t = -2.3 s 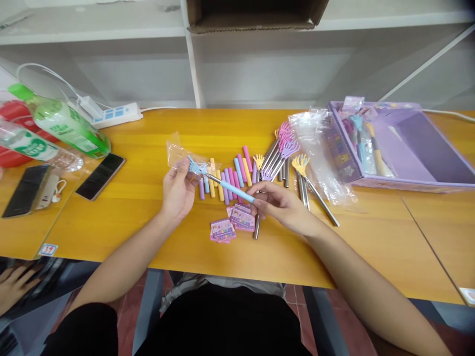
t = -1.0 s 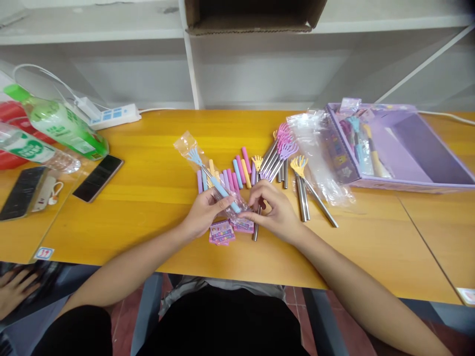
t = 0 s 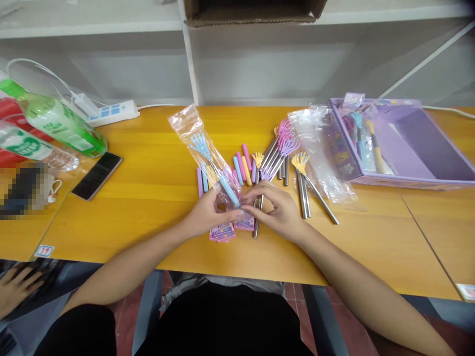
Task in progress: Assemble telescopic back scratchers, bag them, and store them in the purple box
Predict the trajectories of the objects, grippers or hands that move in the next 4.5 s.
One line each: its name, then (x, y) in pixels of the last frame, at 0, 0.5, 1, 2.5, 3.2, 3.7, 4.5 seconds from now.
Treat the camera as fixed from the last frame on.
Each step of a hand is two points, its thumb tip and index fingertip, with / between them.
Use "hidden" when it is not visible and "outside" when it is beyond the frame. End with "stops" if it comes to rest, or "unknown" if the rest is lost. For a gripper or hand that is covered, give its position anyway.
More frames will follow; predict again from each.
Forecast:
blue back scratcher: (216, 172) (217, 174) (228, 202) (228, 273) stops
clear plastic bag: (206, 160) (209, 163) (223, 192) (229, 260) (230, 259) stops
pink label card: (244, 222) (244, 222) hidden (254, 202) (241, 211) (245, 212) (242, 219)
left hand: (243, 212)/(238, 195) (243, 210)/(237, 197) (222, 185)/(223, 179) (239, 203)/(233, 218) (240, 200)/(238, 221) (245, 210)/(239, 223) (239, 203)/(237, 222)
right hand: (243, 209)/(243, 201) (243, 205)/(244, 197) (245, 236)/(249, 231) (259, 205)/(263, 204) (248, 216)/(238, 206) (248, 216)/(242, 210) (247, 211)/(259, 220)

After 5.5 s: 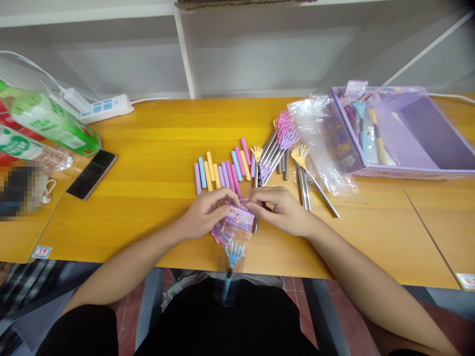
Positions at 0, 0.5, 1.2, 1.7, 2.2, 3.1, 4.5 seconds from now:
blue back scratcher: (230, 271) (232, 271) (233, 269) (232, 264) (239, 241) (440, 101) (385, 133)
clear plastic bag: (232, 256) (233, 256) (233, 264) (232, 262) (238, 237) (439, 105) (385, 131)
pink label card: (240, 219) (240, 226) (241, 217) (241, 206) (225, 183) (455, 54) hidden
purple handle sleeve: (197, 179) (197, 179) (197, 179) (197, 179) (197, 179) (197, 179) (191, 172)
left hand: (232, 208)/(238, 210) (237, 218)/(240, 215) (247, 232)/(242, 218) (240, 208)/(234, 207) (228, 183)/(220, 183) (215, 176)/(217, 177) (191, 176)/(185, 175)
right hand: (246, 207)/(257, 215) (247, 204)/(257, 214) (241, 219)/(252, 221) (244, 215)/(247, 215) (237, 235)/(242, 233) (431, 83)/(439, 98) (283, 167)/(285, 176)

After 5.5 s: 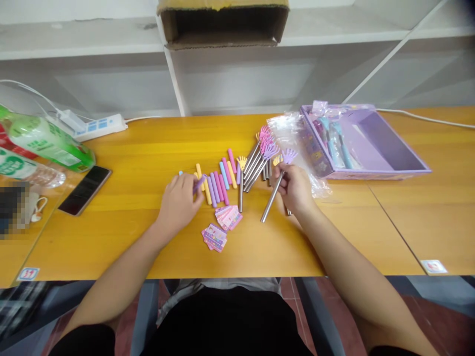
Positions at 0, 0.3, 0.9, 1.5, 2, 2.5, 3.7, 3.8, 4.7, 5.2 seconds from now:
purple handle sleeve: (198, 184) (194, 176) (215, 191) (217, 191) (217, 193) (217, 194) (217, 198) (218, 199) (220, 210) (224, 214)
purple-claw telescopic rod: (277, 187) (276, 182) (271, 175) (270, 176) (267, 177) (263, 179) (258, 184) (258, 185) (251, 197) (251, 200)
left hand: (197, 188)/(197, 186) (192, 182)/(194, 177) (213, 197)/(216, 190) (214, 197)/(221, 188) (214, 197)/(222, 190) (215, 198)/(225, 193) (216, 199)/(225, 196) (217, 200)/(225, 197) (226, 208)/(229, 209) (230, 213)/(231, 213)
right hand: (277, 163)/(278, 177) (282, 161)/(280, 171) (290, 155)/(278, 170) (291, 159)/(279, 172) (289, 161)/(278, 173) (285, 164)/(273, 175) (280, 174)/(265, 184) (279, 175)/(264, 186) (260, 194)/(243, 202) (257, 198)/(240, 208)

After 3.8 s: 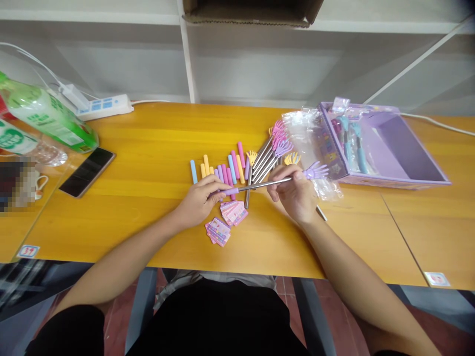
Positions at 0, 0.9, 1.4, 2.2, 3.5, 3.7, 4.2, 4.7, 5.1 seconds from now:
purple handle sleeve: (226, 192) (228, 204) (231, 208) (232, 206) (212, 239) (209, 238) (163, 236) (147, 237) (144, 234)
purple-claw telescopic rod: (281, 180) (270, 193) (270, 196) (269, 189) (242, 237) (243, 237) (260, 234) (278, 239) (268, 232)
left hand: (224, 193)/(233, 191) (234, 203)/(236, 204) (238, 207)/(237, 207) (243, 212)/(242, 209) (219, 246)/(215, 238) (214, 245)/(212, 235) (167, 236)/(174, 229) (148, 240)/(157, 234) (151, 236)/(145, 235)
right hand: (296, 172)/(277, 182) (273, 190)/(252, 197) (269, 194)/(249, 203) (267, 187)/(246, 192) (261, 237)/(262, 241) (269, 236)/(269, 240) (339, 233)/(342, 230) (374, 239)/(379, 237) (367, 236)/(373, 242)

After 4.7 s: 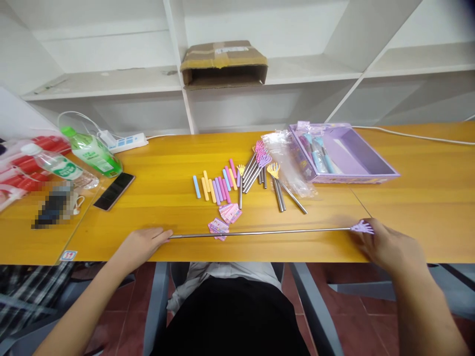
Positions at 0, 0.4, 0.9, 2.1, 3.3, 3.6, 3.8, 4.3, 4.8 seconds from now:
purple handle sleeve: (163, 237) (161, 235) (166, 238) (210, 244) (163, 242) (161, 238) (161, 238) (167, 240) (190, 240)
purple-claw telescopic rod: (270, 232) (261, 227) (259, 230) (238, 241) (259, 238) (262, 233) (262, 233) (256, 235) (245, 234)
left hand: (164, 240)/(171, 236) (166, 235)/(161, 237) (172, 239)/(168, 241) (219, 246)/(212, 245) (168, 243)/(157, 245) (167, 241)/(156, 244) (168, 240)/(156, 243) (176, 241)/(164, 243) (201, 241)/(190, 242)
right hand: (355, 229)/(359, 226) (347, 226)/(354, 230) (338, 231)/(346, 238) (258, 240)/(261, 249) (341, 238)/(340, 239) (349, 235)/(347, 233) (344, 233)/(343, 232) (326, 233)/(326, 234) (282, 230)/(285, 232)

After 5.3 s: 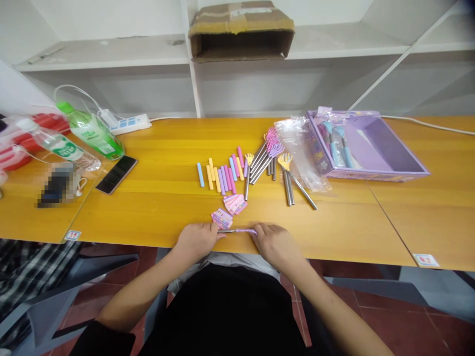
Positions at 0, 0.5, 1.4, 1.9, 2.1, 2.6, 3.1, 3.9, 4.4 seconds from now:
purple handle sleeve: (212, 231) (214, 232) (212, 233) (164, 223) (160, 227) (162, 224) (162, 224) (188, 231) (212, 238)
purple-claw telescopic rod: (237, 231) (237, 232) (237, 235) (259, 225) (271, 229) (265, 223) (266, 223) (252, 227) (239, 236)
left hand: (221, 236)/(210, 232) (224, 237)/(212, 232) (221, 237)/(210, 232) (177, 226)/(165, 225) (170, 229)/(158, 229) (169, 225)/(164, 227) (164, 223)/(163, 227) (190, 232)/(188, 235) (215, 239)/(210, 240)
right hand: (254, 231)/(258, 236) (251, 231)/(255, 238) (251, 237)/(258, 242) (335, 231)/(333, 231) (363, 235)/(358, 232) (353, 225)/(352, 229) (354, 227)/(350, 229) (302, 224)/(301, 227) (259, 235)/(260, 239)

